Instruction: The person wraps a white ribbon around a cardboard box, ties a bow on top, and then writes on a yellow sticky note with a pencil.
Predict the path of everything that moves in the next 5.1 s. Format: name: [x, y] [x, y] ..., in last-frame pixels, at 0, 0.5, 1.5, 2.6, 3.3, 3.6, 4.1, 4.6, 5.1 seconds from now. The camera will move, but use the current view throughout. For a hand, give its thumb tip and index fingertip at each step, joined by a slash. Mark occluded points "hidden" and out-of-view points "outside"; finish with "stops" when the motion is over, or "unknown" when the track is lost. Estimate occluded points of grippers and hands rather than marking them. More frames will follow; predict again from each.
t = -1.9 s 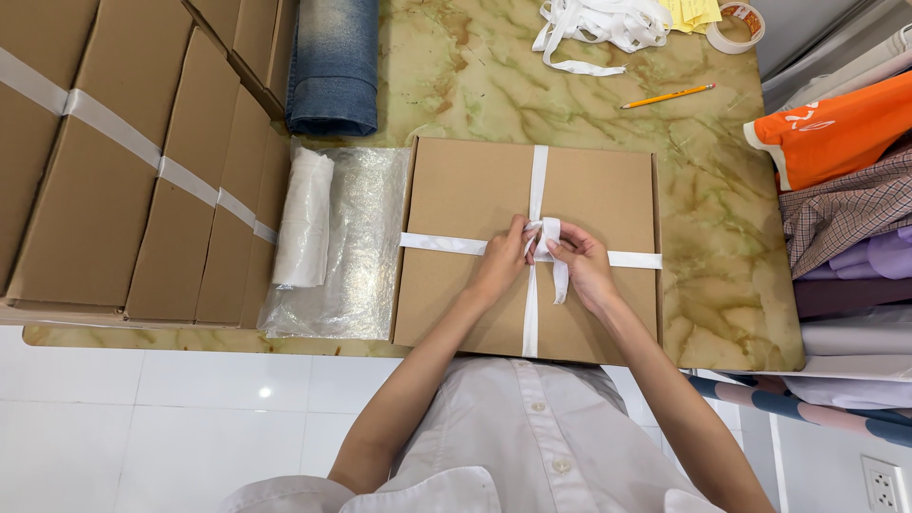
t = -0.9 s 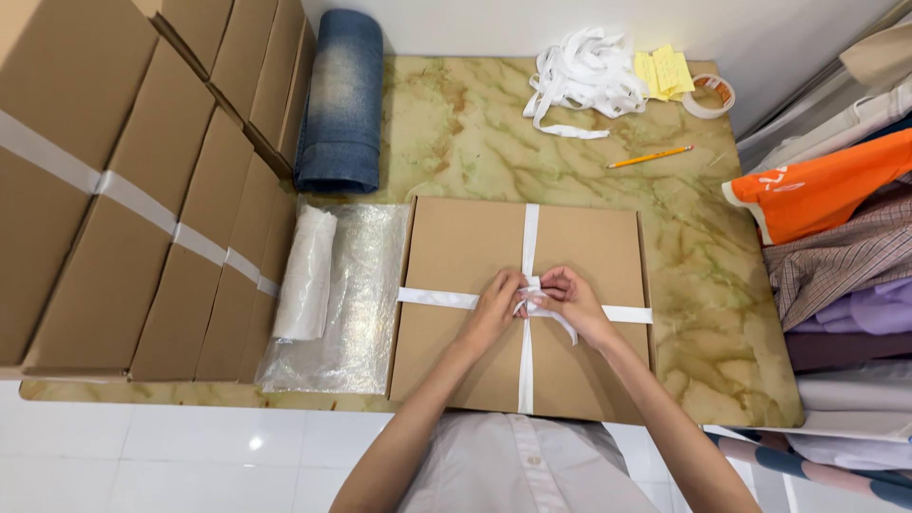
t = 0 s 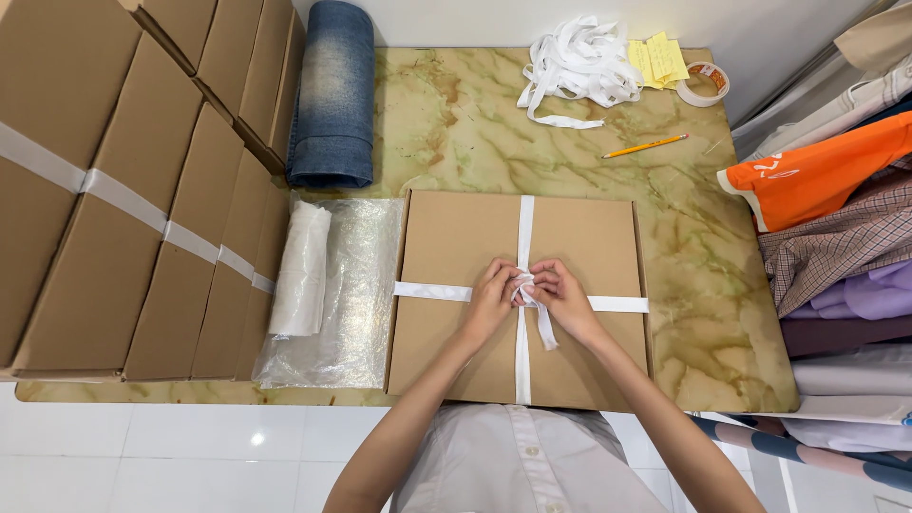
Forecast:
left hand: [518, 277]/[522, 280] [520, 283]/[520, 259] [516, 290]/[514, 277] [521, 294]/[515, 275] [508, 299]/[515, 283] [509, 296]/[513, 283] [509, 278]/[522, 265] [513, 279]/[515, 283] [508, 276]/[504, 284]
right hand: [524, 290]/[530, 270] [522, 292]/[515, 277] [521, 276]/[517, 268] [519, 285]/[519, 274] [540, 304]/[527, 303] [530, 303]/[525, 299] [542, 309]/[531, 293] [541, 304]/[526, 295] [550, 300]/[533, 302]

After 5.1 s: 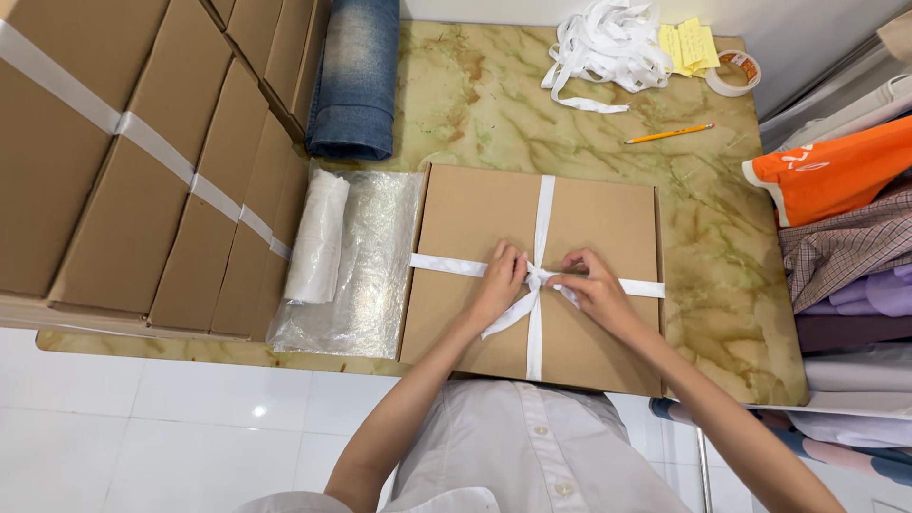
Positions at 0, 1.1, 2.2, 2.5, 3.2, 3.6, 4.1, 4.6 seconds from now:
left hand: [524, 256]/[519, 264] [544, 294]/[545, 278] [539, 286]/[540, 285] [540, 286]/[539, 285] [510, 255]/[513, 247] [535, 271]/[536, 266] [519, 270]/[513, 274] [521, 252]/[517, 261]
right hand: [565, 282]/[548, 283] [593, 280]/[591, 269] [567, 297]/[564, 295] [579, 307]/[578, 308] [595, 303]/[600, 278] [581, 281]/[586, 275] [580, 275]/[581, 274] [592, 266]/[585, 265]

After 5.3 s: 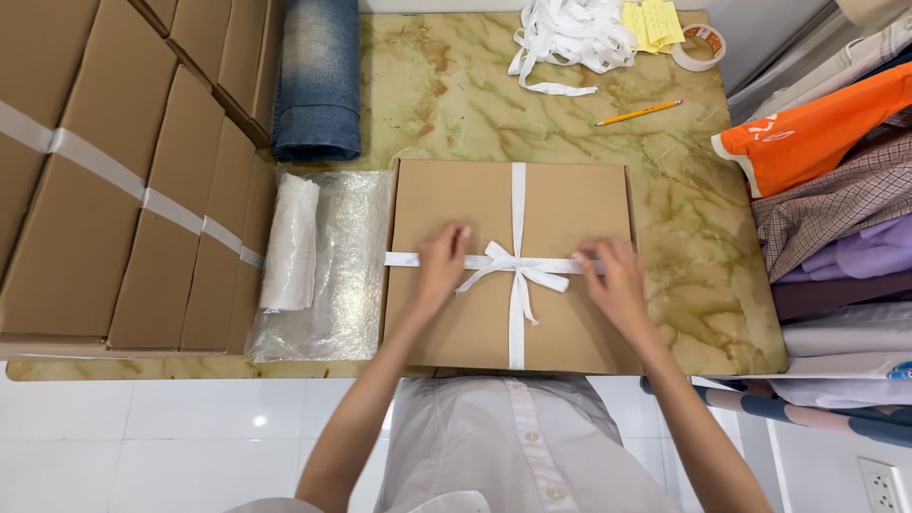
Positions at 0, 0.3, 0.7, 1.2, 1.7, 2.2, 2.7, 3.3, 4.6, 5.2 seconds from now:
left hand: [464, 231]/[468, 232] [400, 218]/[382, 210] [422, 208]/[413, 189] [528, 233]/[531, 232] [522, 193]/[521, 186] [532, 272]/[532, 250] [548, 292]/[536, 227] [530, 289]/[511, 281] [514, 268]/[506, 267] [507, 278]/[489, 274]
right hand: [578, 258]/[581, 251] [638, 229]/[649, 223] [637, 216]/[632, 223] [637, 216]/[631, 222] [636, 217]/[631, 222] [637, 215]/[632, 220] [636, 215]/[633, 220] [636, 215]/[633, 220] [529, 277]/[525, 268] [538, 276]/[524, 276]

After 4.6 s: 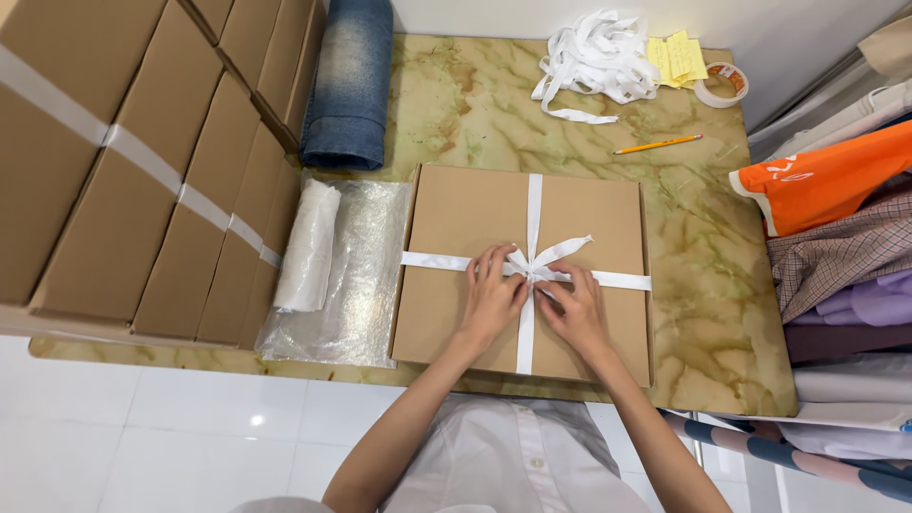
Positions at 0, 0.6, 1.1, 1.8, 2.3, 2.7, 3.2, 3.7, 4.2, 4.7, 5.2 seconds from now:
flat brown cardboard box: [526, 269] [526, 269] [526, 269] [533, 238] [528, 232] [528, 232] [528, 232] [528, 232] [528, 232] [520, 229] [529, 263]
white ribbon: [530, 272] [531, 271] [530, 267] [539, 236] [540, 225] [540, 225] [540, 225] [540, 225] [540, 225] [530, 224] [544, 259]
yellow-orange pencil: [658, 144] [658, 144] [658, 144] [658, 144] [658, 144] [655, 143] [670, 116] [679, 70] [674, 89] [643, 88] [582, 179]
yellow sticky note: [675, 58] [675, 58] [675, 58] [675, 58] [675, 58] [675, 58] [675, 58] [675, 58] [672, 55] [589, 71] [519, 164]
left hand: [527, 286]/[519, 285] [519, 296]/[502, 290] [467, 247]/[457, 238] [479, 213]/[478, 198] [493, 185]/[479, 162] [508, 154]/[492, 131] [517, 81]/[512, 76] [510, 77]/[511, 81] [511, 81]/[513, 87] [503, 115]/[497, 129] [489, 167]/[485, 171]
right hand: [541, 296]/[538, 287] [550, 296]/[536, 295] [622, 254]/[627, 238] [650, 203]/[643, 178] [653, 169]/[645, 142] [651, 150]/[653, 140] [666, 121]/[671, 130] [661, 79]/[669, 73] [658, 73]/[665, 77] [619, 73]/[620, 87] [553, 166]/[553, 174]

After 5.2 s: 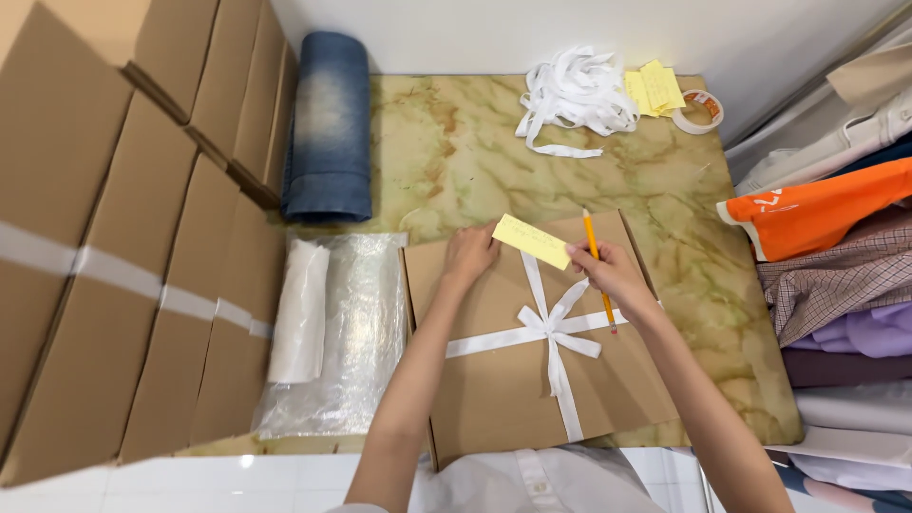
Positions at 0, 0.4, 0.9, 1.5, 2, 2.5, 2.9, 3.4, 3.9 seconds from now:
flat brown cardboard box: [534, 332] [555, 328] stops
yellow-orange pencil: [598, 269] [568, 283] [564, 308] [618, 335] [615, 344] [615, 340] [609, 341] [604, 342] [593, 353]
yellow sticky note: [533, 241] [510, 301] [506, 306] [543, 318] [550, 304] [548, 304] [547, 307] [551, 312] [545, 330]
left hand: [499, 233]/[495, 235] [467, 280]/[477, 274] [482, 302]/[471, 284] [512, 322]/[506, 319] [504, 306]/[495, 297] [509, 312]/[504, 294] [514, 319]/[507, 297] [518, 327]/[510, 312] [511, 322]/[505, 322]
right hand: [569, 251]/[568, 257] [546, 291]/[547, 297] [538, 316]/[545, 313] [585, 323]/[586, 318] [586, 320]/[588, 328] [581, 315]/[595, 314] [577, 318]/[586, 316] [583, 314]/[584, 319] [567, 337]/[568, 344]

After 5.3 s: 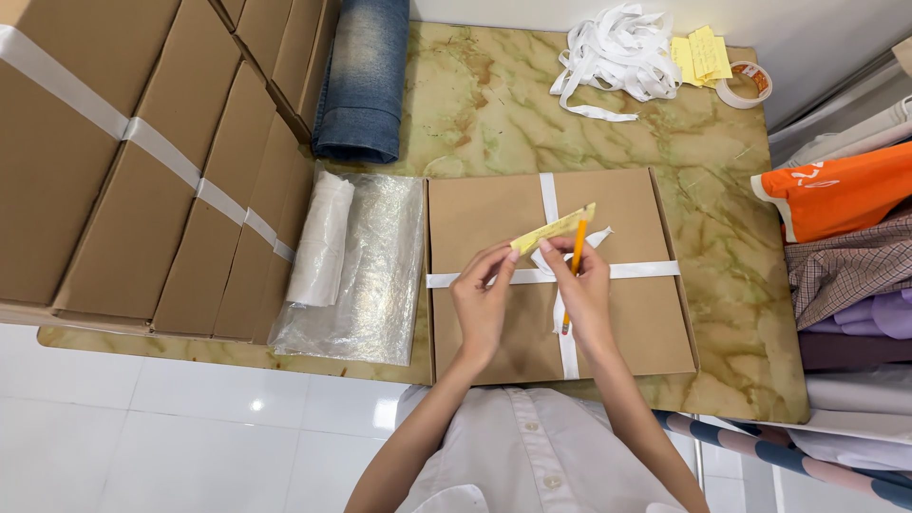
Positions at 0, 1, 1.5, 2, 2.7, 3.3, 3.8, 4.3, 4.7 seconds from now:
yellow-orange pencil: [574, 271] [559, 259] [591, 253] [583, 256] [586, 269] [605, 264] [606, 261] [622, 250] [626, 262]
yellow sticky note: [551, 231] [530, 231] [545, 234] [552, 235] [542, 230] [570, 242] [552, 236] [557, 249] [565, 238]
left hand: [514, 253]/[517, 248] [496, 253]/[497, 250] [514, 256]/[516, 252] [522, 258]/[522, 254] [499, 249]/[501, 245] [527, 265]/[531, 264] [516, 249]/[523, 249] [517, 240]/[521, 245] [529, 230]/[528, 215]
right hand: [539, 243]/[546, 243] [531, 266]/[532, 261] [564, 225]/[564, 227] [567, 224]/[563, 235] [609, 220]/[579, 234] [598, 222]/[602, 234] [584, 233]/[584, 241] [591, 235]/[594, 238] [596, 236]/[600, 231]

